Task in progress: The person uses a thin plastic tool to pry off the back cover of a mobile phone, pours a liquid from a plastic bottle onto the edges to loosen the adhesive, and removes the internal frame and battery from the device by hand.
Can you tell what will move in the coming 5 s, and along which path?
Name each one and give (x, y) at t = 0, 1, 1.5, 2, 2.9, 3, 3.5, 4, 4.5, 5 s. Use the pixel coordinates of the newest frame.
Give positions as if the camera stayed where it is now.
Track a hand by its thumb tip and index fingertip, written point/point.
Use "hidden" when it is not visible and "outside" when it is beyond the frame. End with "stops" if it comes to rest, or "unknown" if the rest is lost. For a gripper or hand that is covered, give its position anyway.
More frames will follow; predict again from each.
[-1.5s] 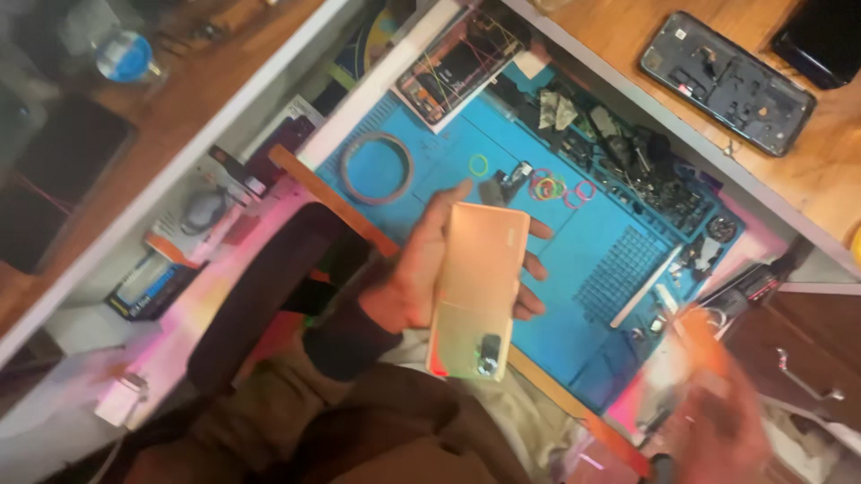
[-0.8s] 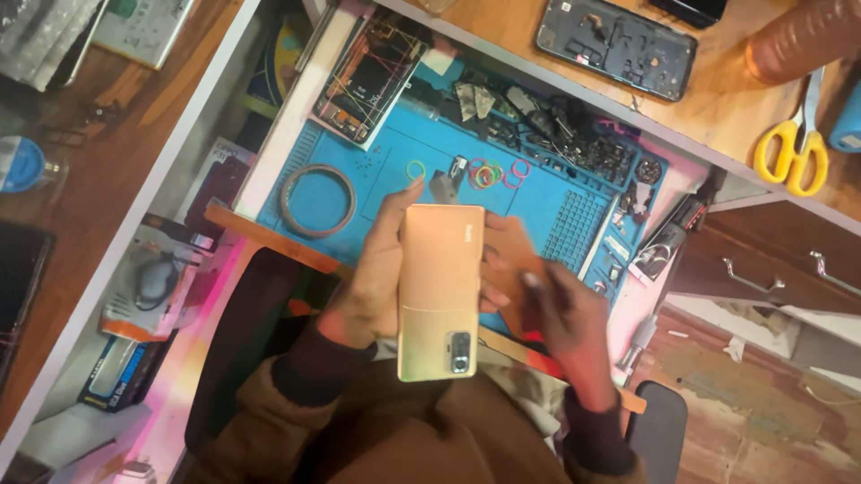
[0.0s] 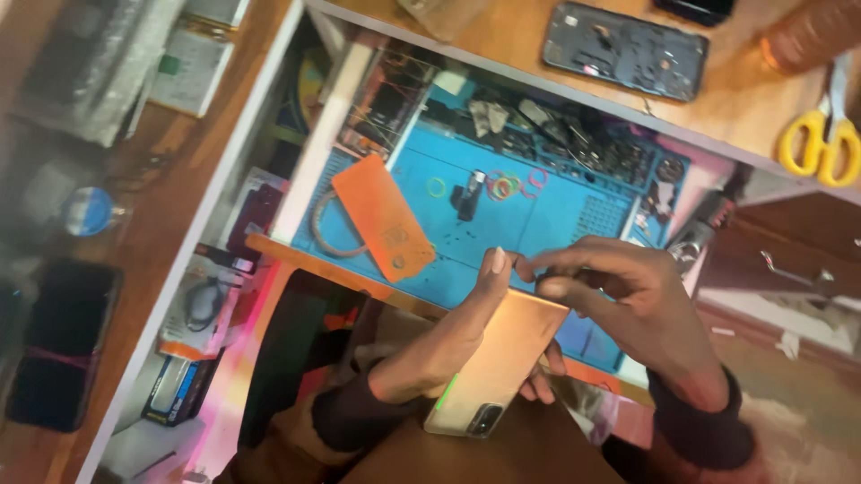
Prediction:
peach-gold smartphone: (495, 363) (498, 393) (478, 427) (486, 423) (515, 434) (514, 435) (523, 436) (527, 436) (525, 437) (521, 439)
thin orange plastic card: (382, 218) (382, 218) (373, 230) (623, 405) (735, 466) (742, 464) (773, 483) (768, 481) (775, 483) (764, 480)
small thin metal blade: (527, 281) (547, 314) (492, 336) (515, 364) (566, 396) (568, 396) (581, 399) stops
left hand: (489, 255)/(542, 292) (510, 301)/(553, 310) (471, 346)/(489, 340) (491, 364)/(496, 354) (535, 390)/(538, 376) (539, 394)/(539, 375) (542, 393)/(547, 374) (540, 396)/(552, 377) (542, 396)/(548, 380) (543, 399)/(545, 380)
right hand: (564, 279)/(549, 267) (575, 317)/(551, 289) (405, 219)/(418, 184) (664, 403)/(656, 391) (771, 459)/(762, 463) (769, 453)/(760, 454) (781, 460)/(777, 466) (781, 460)/(778, 471) (797, 463)/(791, 478) (773, 458)/(775, 469)

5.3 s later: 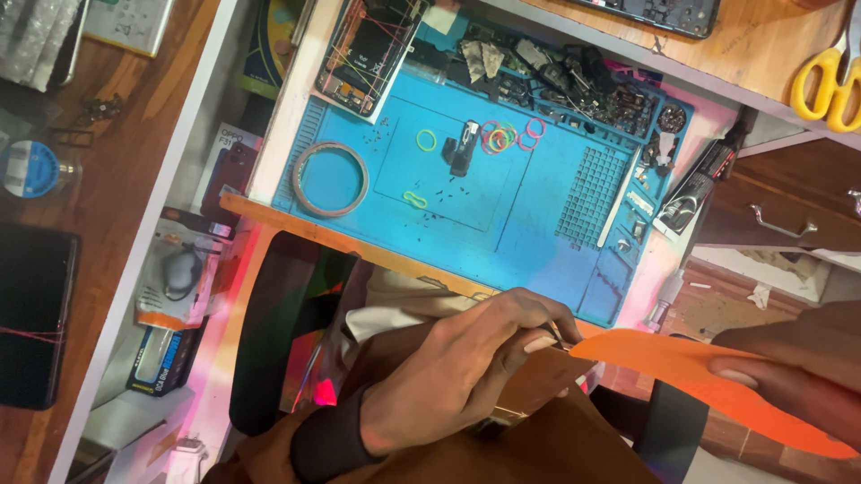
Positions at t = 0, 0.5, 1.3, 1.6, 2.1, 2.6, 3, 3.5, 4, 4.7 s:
peach-gold smartphone: (525, 387) (526, 389) (547, 382) (531, 378) (522, 370) (526, 368) (516, 364) (509, 349) (512, 365) (514, 360)
thin orange plastic card: (710, 383) (701, 370) (703, 349) (672, 334) (664, 317) (645, 329) (638, 294) (651, 310) (646, 340) (640, 331)
small thin metal blade: (560, 336) (557, 332) (582, 313) (569, 306) (560, 283) (577, 290) (584, 166) stops
left hand: (544, 345)/(545, 324) (542, 345)/(548, 326) (556, 303)/(552, 294) (550, 292)/(544, 289) (547, 283)/(541, 289) (580, 334)/(600, 320) (557, 317)/(581, 295) (522, 243)/(577, 320) (541, 252)/(583, 329) (535, 248)/(586, 338)
right hand: (720, 360)/(716, 372) (725, 364)/(723, 340) (641, 330)/(609, 305) (608, 316)/(584, 298) (617, 303)/(590, 273) (582, 265)/(565, 257) (591, 146)/(582, 138) (594, 279)/(589, 268) (579, 284)/(568, 273) (585, 289)/(571, 273)

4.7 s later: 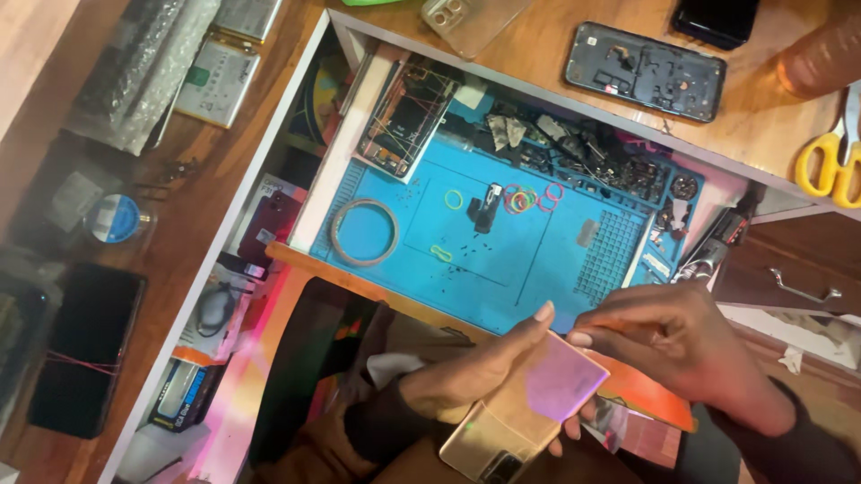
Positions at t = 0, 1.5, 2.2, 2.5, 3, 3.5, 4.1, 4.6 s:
peach-gold smartphone: (525, 409) (519, 404) (529, 408) (532, 412) (538, 419) stops
thin orange plastic card: (639, 383) (650, 347) (654, 362) (661, 368) (683, 377) stops
small black phone component with white label: (486, 207) hidden (455, 218) (468, 219) (471, 226) (461, 248) (459, 256) (420, 239)
left hand: (543, 304)/(591, 390) (536, 310)/(570, 393) (558, 319)/(594, 410) (564, 325)/(595, 425) (567, 330)/(600, 414) (567, 331)/(599, 417) (566, 328)/(602, 409) (570, 326)/(605, 409)
right hand: (588, 343)/(576, 328) (478, 184)/(456, 181) (506, 208)/(490, 202) (517, 221)/(506, 209) (507, 234)/(502, 220) (492, 255)/(493, 237) (489, 262)/(489, 247) (465, 244)/(451, 230)

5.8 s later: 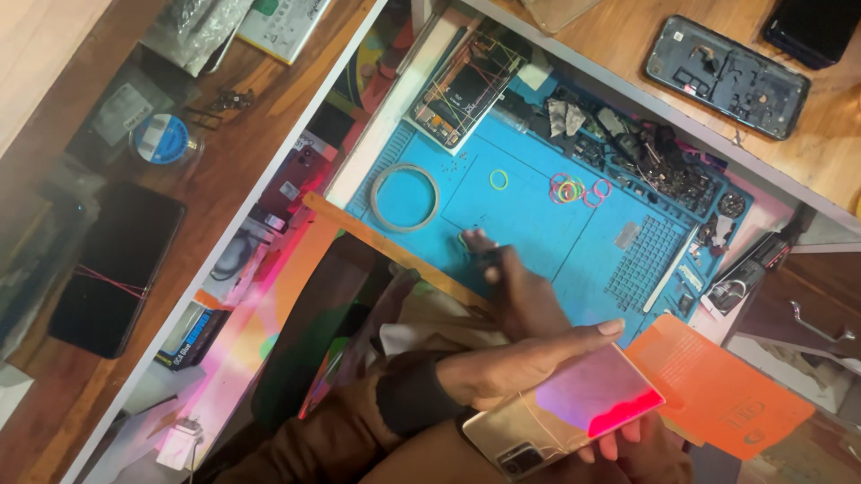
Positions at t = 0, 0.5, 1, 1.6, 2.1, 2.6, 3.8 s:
peach-gold smartphone: (564, 409) (566, 410) (560, 405) (561, 404) (559, 402) (563, 401) (538, 381)
thin orange plastic card: (718, 386) (730, 394) (715, 376) (716, 377) (706, 373) (718, 382) (688, 366)
small black phone component with white label: (484, 251) (478, 221) (489, 238) (475, 252) (486, 234) (475, 244) (474, 242)
left hand: (614, 325)/(633, 415) (621, 326)/(636, 413) (602, 317)/(629, 403) (607, 313)/(630, 400) (604, 318)/(620, 417) (608, 322)/(617, 415) (578, 278)/(613, 370)
right hand: (499, 268)/(497, 254) (485, 234)/(488, 235) (494, 253)/(492, 243) (484, 265)/(488, 255) (498, 243)/(498, 232) (497, 260)/(493, 248) (620, 318)/(627, 310)

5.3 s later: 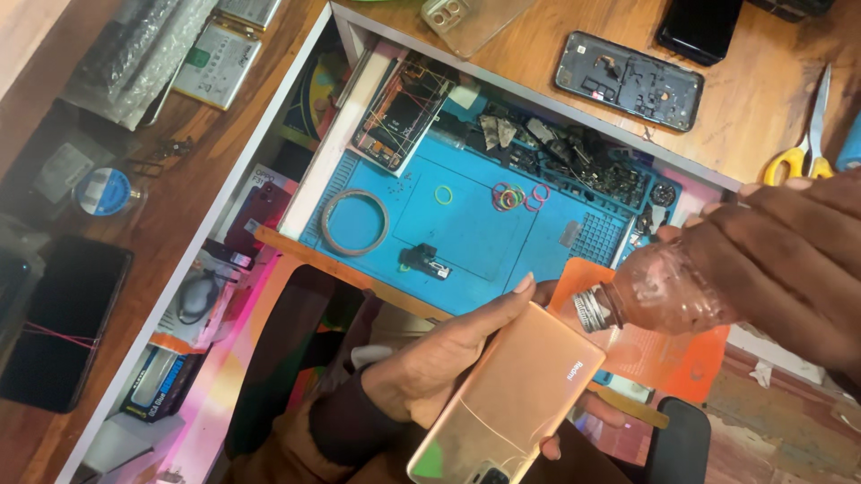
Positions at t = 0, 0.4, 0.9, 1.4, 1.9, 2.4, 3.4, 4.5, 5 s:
peach-gold smartphone: (509, 401) (512, 402) (515, 401) (519, 402) (518, 405) (521, 414) (527, 436) (527, 289) (530, 251)
thin orange plastic card: (646, 339) (650, 341) (651, 338) (652, 346) (636, 360) (651, 391) (614, 367) (582, 404) (573, 362)
plastic bottle of amber liquid: (713, 276) (724, 279) (746, 284) (853, 64) (838, 87) stops
left hand: (518, 278)/(589, 351) (527, 283)/(591, 360) (529, 280)/(597, 358) (525, 289)/(593, 368) (531, 312)/(582, 389) (546, 315)/(598, 414) (521, 320)/(613, 404) (464, 188)/(527, 182) (472, 180)/(565, 199)
right hand: (685, 248)/(695, 234) (701, 261)/(709, 248) (674, 289)/(709, 239) (837, 66)/outside (653, 312)/(630, 292) (599, 331)/(581, 316) (589, 365)/(575, 356) (589, 331)/(566, 337) (584, 295)/(573, 315)

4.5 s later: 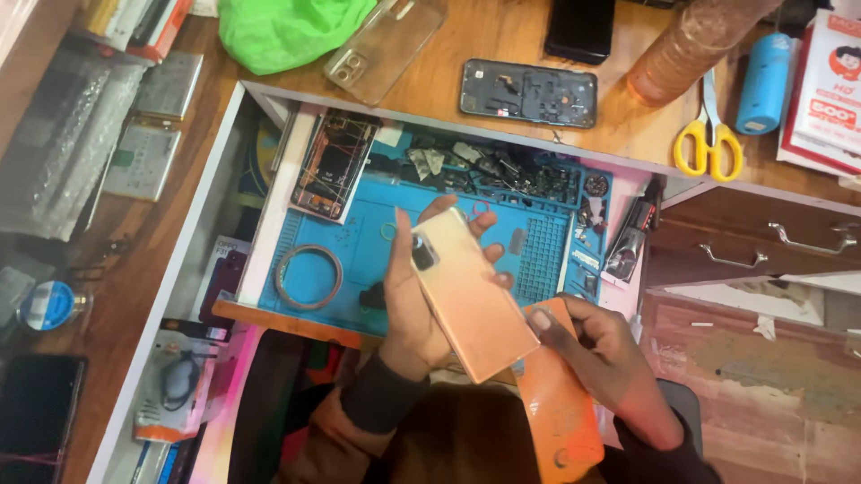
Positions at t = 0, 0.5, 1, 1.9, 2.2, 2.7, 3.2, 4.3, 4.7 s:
peach-gold smartphone: (471, 294) (466, 258) (475, 245) (483, 270) (482, 274) (490, 295) (487, 297) (494, 297) (473, 285)
thin orange plastic card: (554, 393) (533, 354) (538, 340) (536, 344) (535, 342) (549, 327) (556, 358) (542, 334) (555, 335)
left hand: (389, 214)/(448, 195) (398, 205)/(486, 202) (414, 185)/(505, 182) (523, 228)/(495, 182) (519, 234)/(485, 188) (513, 242)/(494, 201) (519, 245)/(497, 214) (521, 244)/(510, 218) (500, 238)/(496, 210)
right hand: (544, 320)/(529, 331) (529, 288)/(526, 309) (543, 278)/(528, 284) (530, 280)/(528, 291) (530, 278)/(526, 286) (541, 269)/(531, 281) (520, 292)/(539, 321) (535, 264)/(537, 306) (549, 257)/(534, 282)

